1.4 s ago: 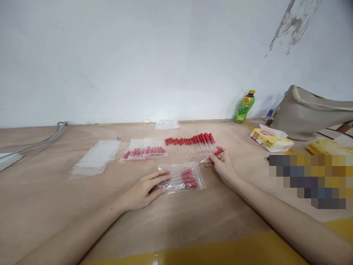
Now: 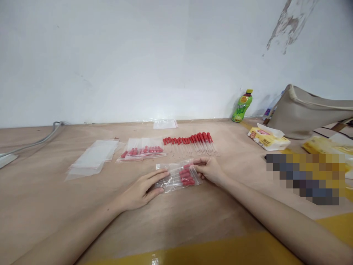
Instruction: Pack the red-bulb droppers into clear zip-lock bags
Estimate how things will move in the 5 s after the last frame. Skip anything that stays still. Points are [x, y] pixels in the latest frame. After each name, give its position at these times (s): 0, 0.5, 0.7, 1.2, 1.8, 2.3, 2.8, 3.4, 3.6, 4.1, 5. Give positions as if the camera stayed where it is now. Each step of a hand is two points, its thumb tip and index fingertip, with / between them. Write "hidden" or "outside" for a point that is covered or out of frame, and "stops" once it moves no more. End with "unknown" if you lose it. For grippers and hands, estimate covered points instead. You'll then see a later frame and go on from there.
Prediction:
clear zip-lock bag: [178, 177] [178, 177] [178, 176] [179, 176] [169, 178] [138, 147] stops
clear zip-lock bag: hidden hidden hidden hidden hidden hidden [96, 154] [94, 155] [100, 149] [173, 187] [170, 176]
red-bulb dropper: [186, 166] [179, 171] [177, 171] hidden hidden hidden hidden hidden hidden hidden hidden
red-bulb dropper: hidden hidden hidden hidden hidden hidden hidden hidden [212, 141] [209, 140] [205, 157]
left hand: [162, 188]/[171, 173] [161, 188]/[170, 173] [161, 188]/[171, 175] [161, 188]/[171, 174] [162, 172]/[170, 166] [144, 144]/[140, 133] unknown
right hand: [189, 167]/[190, 166] [193, 166]/[186, 167] [193, 169]/[187, 174] [188, 172]/[189, 173] [183, 182]/[175, 177] [197, 164]/[198, 165] [198, 165]/[198, 166] [198, 164]/[198, 164] [202, 151]/[202, 152] [203, 143]/[203, 147] [199, 157]/[209, 145]

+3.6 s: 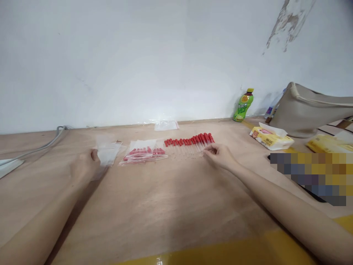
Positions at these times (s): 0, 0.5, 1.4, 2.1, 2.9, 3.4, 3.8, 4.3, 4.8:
clear zip-lock bag: [103, 153] [176, 190] [172, 179] [174, 178] [177, 179] [177, 180] [178, 179] [179, 179] [180, 177]
red-bulb dropper: [213, 142] [211, 140] [207, 158] [191, 175] [181, 183] stops
red-bulb dropper: hidden hidden hidden hidden hidden hidden [198, 139] [209, 156] [197, 168]
left hand: [99, 151]/[99, 154] [158, 179]/[170, 176] [171, 194]/[179, 182] [172, 194]/[179, 173] [169, 191]/[177, 179] [168, 188]/[177, 180] [166, 189]/[176, 180] [166, 188]/[177, 179] [167, 190]/[176, 172]
right hand: [204, 152]/[204, 153] [204, 144]/[205, 147] [201, 158]/[211, 146] [198, 177]/[196, 173] [190, 183]/[193, 185] [205, 138]/[203, 138] [196, 137]/[196, 137] [214, 141]/[216, 141] [204, 165]/[206, 164]

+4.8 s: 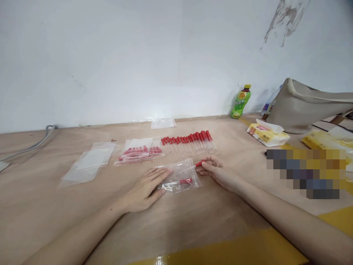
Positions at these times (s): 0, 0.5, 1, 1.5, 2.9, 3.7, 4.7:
red-bulb dropper: [194, 166] [183, 178] [178, 177] stops
red-bulb dropper: hidden hidden [209, 138] [206, 135] [205, 157] [180, 173] [177, 174]
right hand: [201, 163]/[204, 162] [193, 174]/[189, 176] [206, 143]/[203, 142] [202, 132]/[201, 133] [210, 150]/[214, 151] [189, 168]/[190, 171] [193, 134]/[193, 133]

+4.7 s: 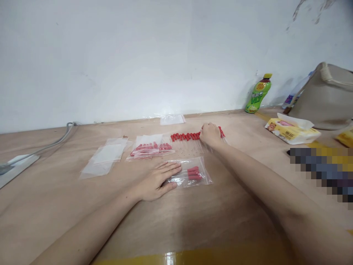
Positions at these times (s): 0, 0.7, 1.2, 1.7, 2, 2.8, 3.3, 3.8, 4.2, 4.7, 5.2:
red-bulb dropper: [203, 135] [216, 154] [215, 153] [202, 159] [194, 166] [184, 165] stops
red-bulb dropper: hidden hidden hidden hidden hidden hidden [194, 139] [209, 135] [213, 147] [213, 150] [201, 158]
right hand: [203, 130]/[203, 129] [224, 141]/[225, 145] [223, 144]/[224, 147] [211, 155]/[213, 153] [202, 163]/[203, 161] [201, 154]/[200, 155] [195, 142]/[196, 140] [207, 135]/[211, 127] [209, 145]/[218, 138] [212, 147]/[217, 145] [203, 160]/[203, 158]

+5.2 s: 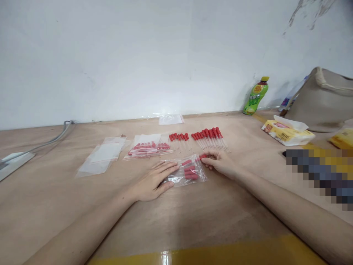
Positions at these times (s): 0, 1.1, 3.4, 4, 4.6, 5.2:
clear zip-lock bag: [184, 170] [184, 170] [130, 147] stops
clear zip-lock bag: hidden [100, 157] [102, 151] [177, 177] [173, 172] [175, 173]
red-bulb dropper: [199, 158] [183, 167] hidden hidden hidden hidden
red-bulb dropper: hidden hidden [196, 140] [196, 139] [199, 146] [202, 153]
left hand: [173, 183]/[181, 167] [173, 183]/[182, 167] [106, 149]/[106, 154] [178, 194]/[185, 175] [173, 183]/[177, 167] [170, 180]/[175, 163]
right hand: [200, 160]/[201, 158] [195, 154]/[197, 154] [194, 164]/[197, 165] [196, 144]/[195, 144] unknown

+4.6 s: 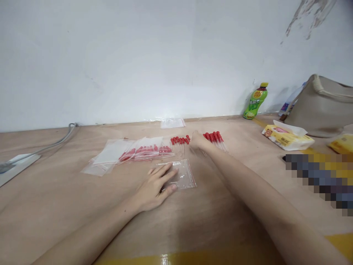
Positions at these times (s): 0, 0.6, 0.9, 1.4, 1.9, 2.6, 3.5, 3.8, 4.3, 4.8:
red-bulb dropper: [200, 149] [203, 156] [194, 165] [191, 179] [183, 174] [183, 181] stops
red-bulb dropper: hidden hidden hidden hidden hidden [188, 144] [203, 147] [207, 156] [196, 171] [187, 175]
left hand: [174, 186]/[178, 170] [172, 183]/[177, 166] [173, 184]/[177, 167] [175, 187]/[178, 168] [172, 187]/[177, 173] [172, 186]/[177, 177] [171, 187]/[178, 172] stops

